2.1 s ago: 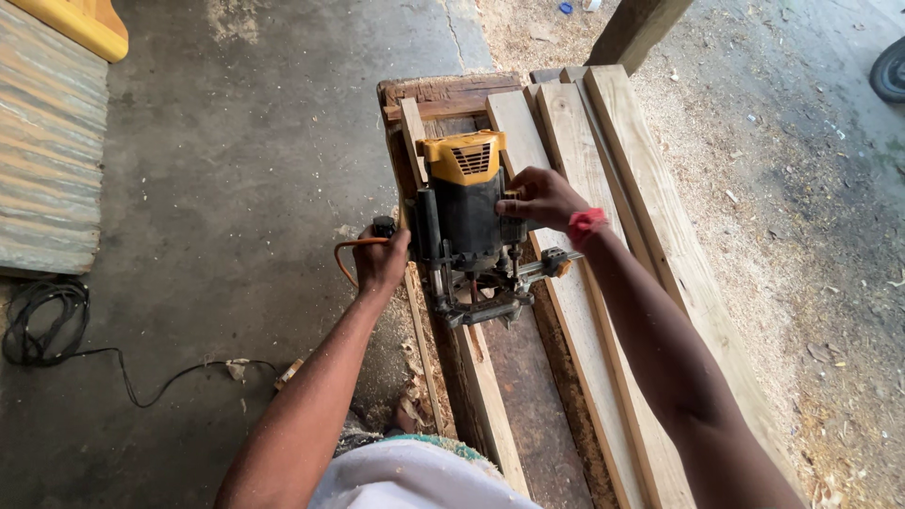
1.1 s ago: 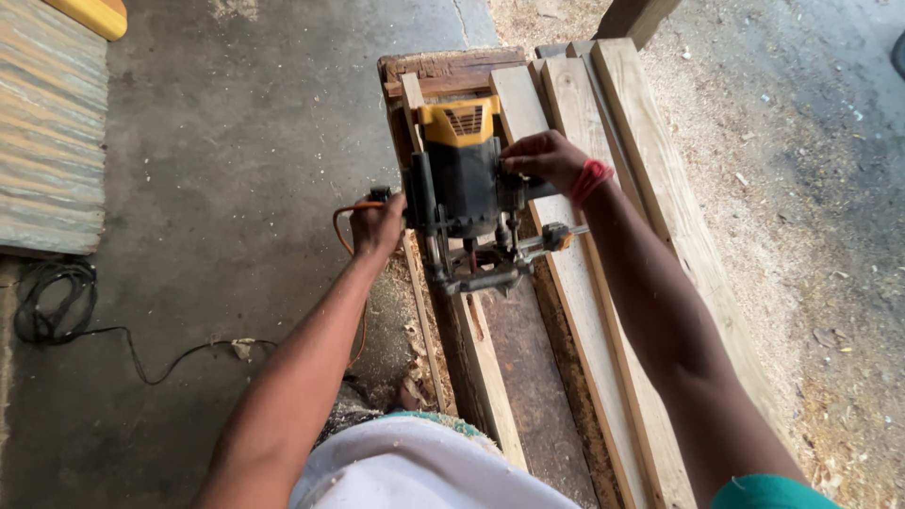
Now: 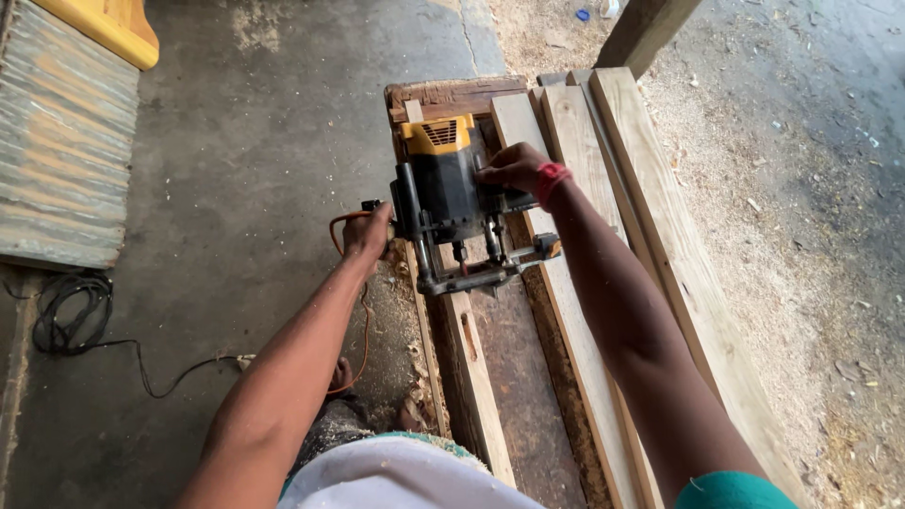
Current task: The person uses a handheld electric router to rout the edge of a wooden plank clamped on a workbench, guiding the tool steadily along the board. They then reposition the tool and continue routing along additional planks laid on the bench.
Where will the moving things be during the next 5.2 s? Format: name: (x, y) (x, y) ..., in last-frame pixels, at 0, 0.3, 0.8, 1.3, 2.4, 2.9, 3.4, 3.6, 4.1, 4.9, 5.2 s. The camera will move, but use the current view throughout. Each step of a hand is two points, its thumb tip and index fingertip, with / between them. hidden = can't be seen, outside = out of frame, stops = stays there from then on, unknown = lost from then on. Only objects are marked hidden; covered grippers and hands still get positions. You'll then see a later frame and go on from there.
yellow and black electric router: (447, 197) (452, 198) (455, 203) (454, 204) (456, 207) (455, 207) (456, 207) (455, 207) (454, 212) (489, 262) (476, 200)
left hand: (390, 202)/(395, 222) (392, 201)/(396, 227) (393, 210)/(393, 237) (391, 215)/(389, 237) (392, 220)/(393, 238) (392, 220)/(391, 242) (392, 220)/(392, 238) (392, 220)/(392, 239) (392, 225)/(389, 246) (418, 272)/(406, 272) (406, 202)/(398, 208)
right hand: (475, 176)/(482, 174) (478, 179)/(482, 174) (489, 178)/(488, 174) (485, 176)/(482, 174) (493, 181)/(494, 179) (494, 183)/(488, 176) (489, 187)/(488, 180) (487, 182)/(486, 179) (514, 213)/(503, 198) (543, 264)/(533, 241) (531, 204)/(535, 191)

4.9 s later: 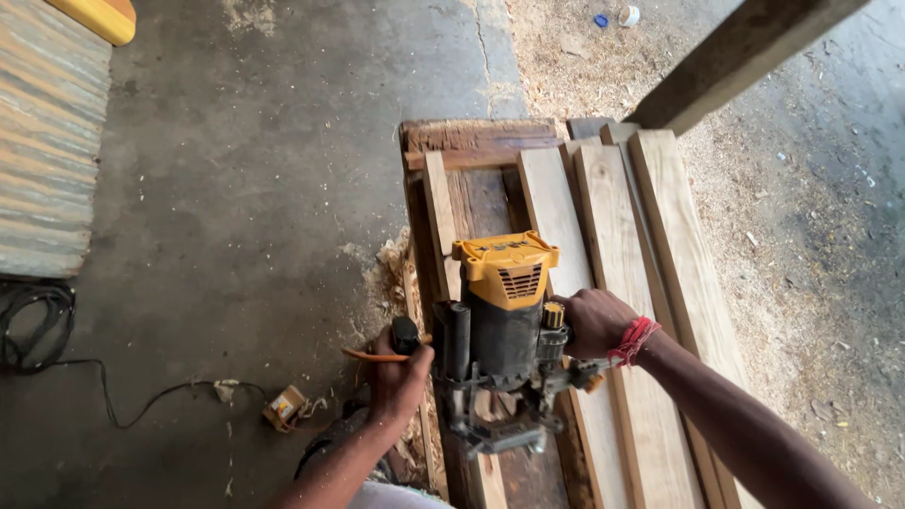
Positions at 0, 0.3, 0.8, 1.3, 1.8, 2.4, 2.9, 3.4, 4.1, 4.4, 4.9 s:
yellow and black electric router: (503, 336) (492, 262) (455, 160) (455, 153) (448, 157) (451, 160) (451, 166) (449, 155) (450, 152) stops
left hand: (426, 345)/(412, 341) (417, 263)/(407, 266) (380, 150)/(374, 158) (381, 147)/(367, 156) (372, 147)/(366, 157) (371, 151)/(363, 158) (371, 156)/(366, 160) (372, 144)/(363, 151) stops
right hand: (561, 343)/(551, 313) (551, 269)/(556, 254) (506, 183)/(525, 159) (507, 176)/(517, 146) (514, 179)/(521, 161) (519, 178)/(524, 164) (520, 179)/(523, 163) (515, 172)/(522, 153) (515, 169)/(522, 149) (516, 165)/(522, 148) (514, 161)/(521, 144)

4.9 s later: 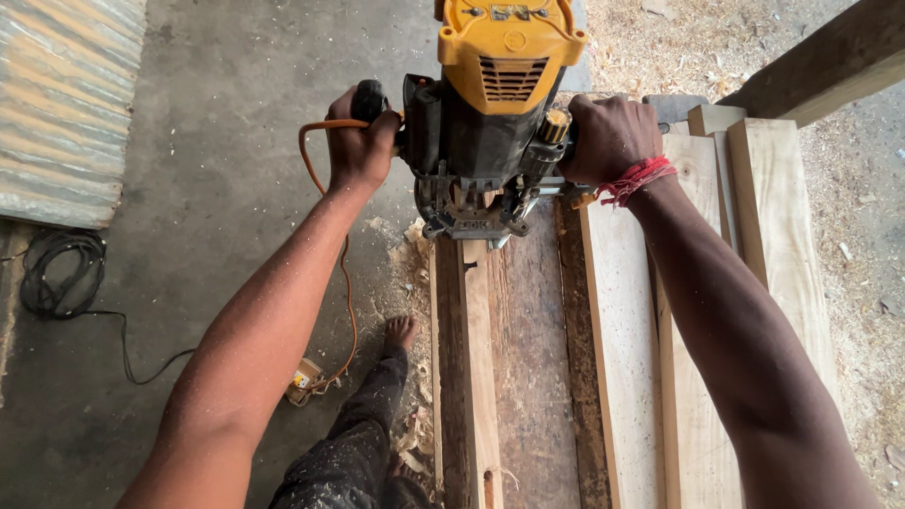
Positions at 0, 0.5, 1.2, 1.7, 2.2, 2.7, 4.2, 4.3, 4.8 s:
yellow and black electric router: (491, 129) (494, 122) (492, 115) (493, 107) (491, 99) (489, 95) (486, 109) stops
left hand: (389, 115)/(380, 120) (391, 107)/(379, 116) (392, 97)/(379, 105) (393, 90)/(379, 98) (392, 82)/(380, 91) (392, 80)/(378, 88) (390, 96)/(376, 95) stops
right hand: (573, 151)/(585, 130) (571, 145)/(583, 126) (570, 136)/(580, 114) (563, 125)/(579, 109) (564, 115)/(578, 100) (562, 111)/(578, 100) (564, 120)/(576, 99) stops

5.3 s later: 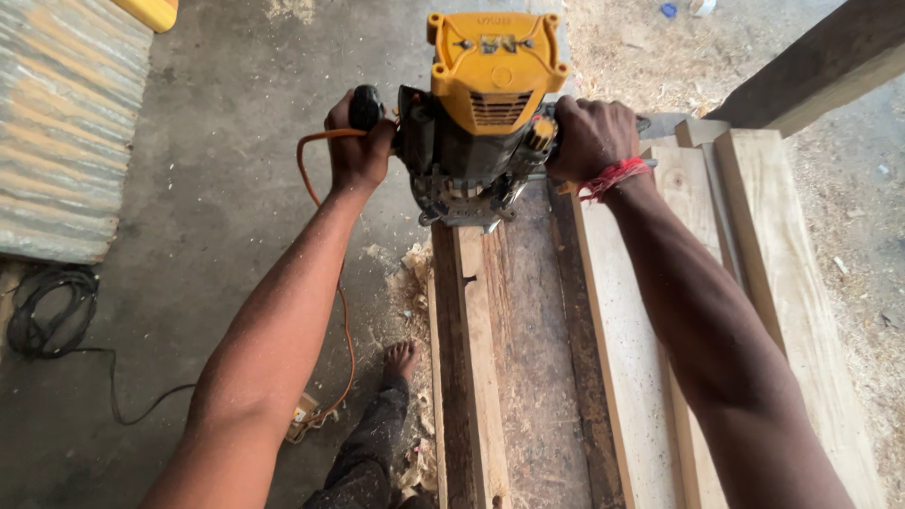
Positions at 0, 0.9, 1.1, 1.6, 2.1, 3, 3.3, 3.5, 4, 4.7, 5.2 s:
yellow and black electric router: (481, 136) (475, 127) (478, 121) (487, 108) (484, 131) (490, 150) (489, 150) (486, 150) (489, 150) (489, 151) (489, 163)
left hand: (384, 122)/(372, 123) (384, 114)/(370, 124) (387, 107)/(370, 119) (392, 92)/(382, 112) (389, 118)/(374, 136) (388, 133)/(374, 148) (388, 133)/(373, 147) (387, 134)/(373, 146) (387, 135)/(376, 146) (387, 140)/(376, 147) (386, 152)/(374, 156)
right hand: (552, 148)/(565, 123) (553, 130)/(566, 121) (548, 130)/(568, 122) (558, 140)/(573, 132) (556, 169)/(572, 143) (564, 177)/(569, 147) (567, 176)/(576, 155) (567, 177)/(577, 154) (559, 173)/(572, 150) (562, 175)/(573, 149) (540, 181)/(567, 149)

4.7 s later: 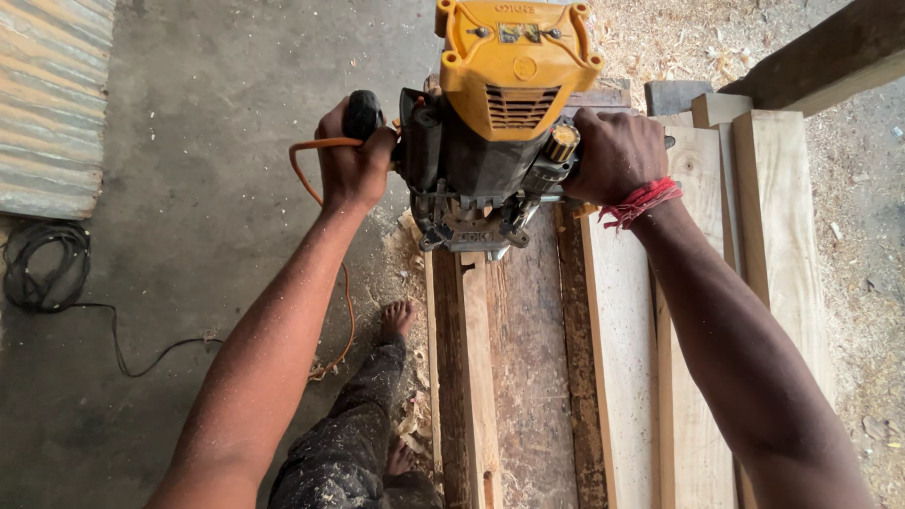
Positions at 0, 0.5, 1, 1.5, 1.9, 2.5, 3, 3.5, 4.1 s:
yellow and black electric router: (495, 141) (494, 155) (492, 176) (490, 161) (492, 144) (491, 138) (494, 135) (493, 130) (493, 120)
left hand: (383, 131)/(371, 137) (383, 144)/(369, 147) (386, 165)/(376, 162) (382, 150)/(371, 145) (381, 131)/(367, 136) (378, 134)/(367, 138) (380, 131)/(367, 136) (381, 125)/(368, 129) (379, 112)/(364, 120)
right hand: (571, 166)/(585, 138) (548, 171)/(579, 137) (553, 178)/(578, 152) (556, 167)/(584, 136) (576, 152)/(593, 124) (574, 150)/(593, 124) (576, 148)/(592, 121) (573, 137)/(591, 116) (570, 133)/(589, 110)

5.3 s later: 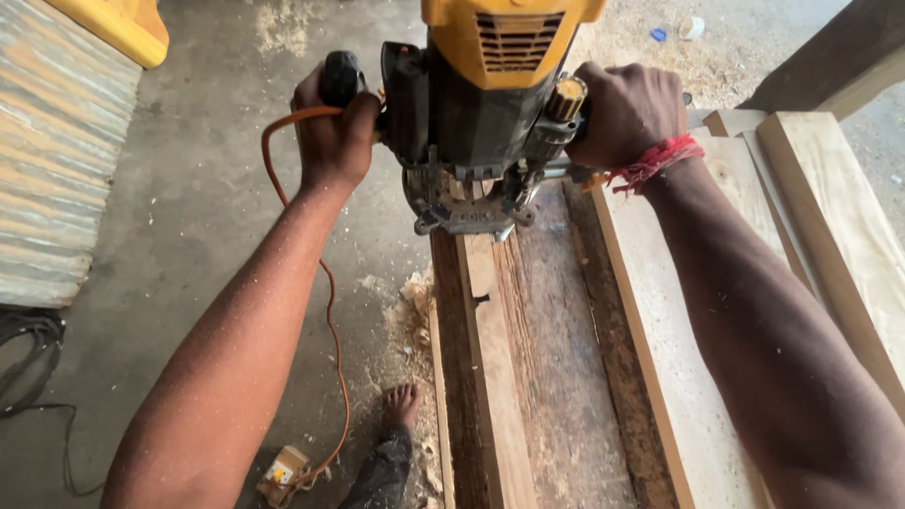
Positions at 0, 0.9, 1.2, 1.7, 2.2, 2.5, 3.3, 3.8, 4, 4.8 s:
yellow and black electric router: (489, 110) (494, 133) (495, 136) (501, 151) (505, 166) (504, 175) (507, 206) (499, 213) (500, 213) (500, 181)
left hand: (368, 96)/(351, 106) (368, 115)/(348, 131) (368, 118)/(352, 136) (369, 136)/(350, 149) (373, 154)/(352, 166) (377, 161)/(359, 164) (387, 183)/(368, 184) (385, 195)/(368, 192) (384, 201)/(367, 196) (378, 181)/(356, 161)
right hand: (564, 121)/(587, 95) (571, 146)/(598, 115) (571, 147)/(597, 118) (580, 171)/(605, 133) (584, 187)/(607, 144) (561, 188)/(602, 149) (552, 221)/(593, 169) (571, 225)/(591, 175) (570, 220)/(591, 178) (567, 232)/(587, 151)

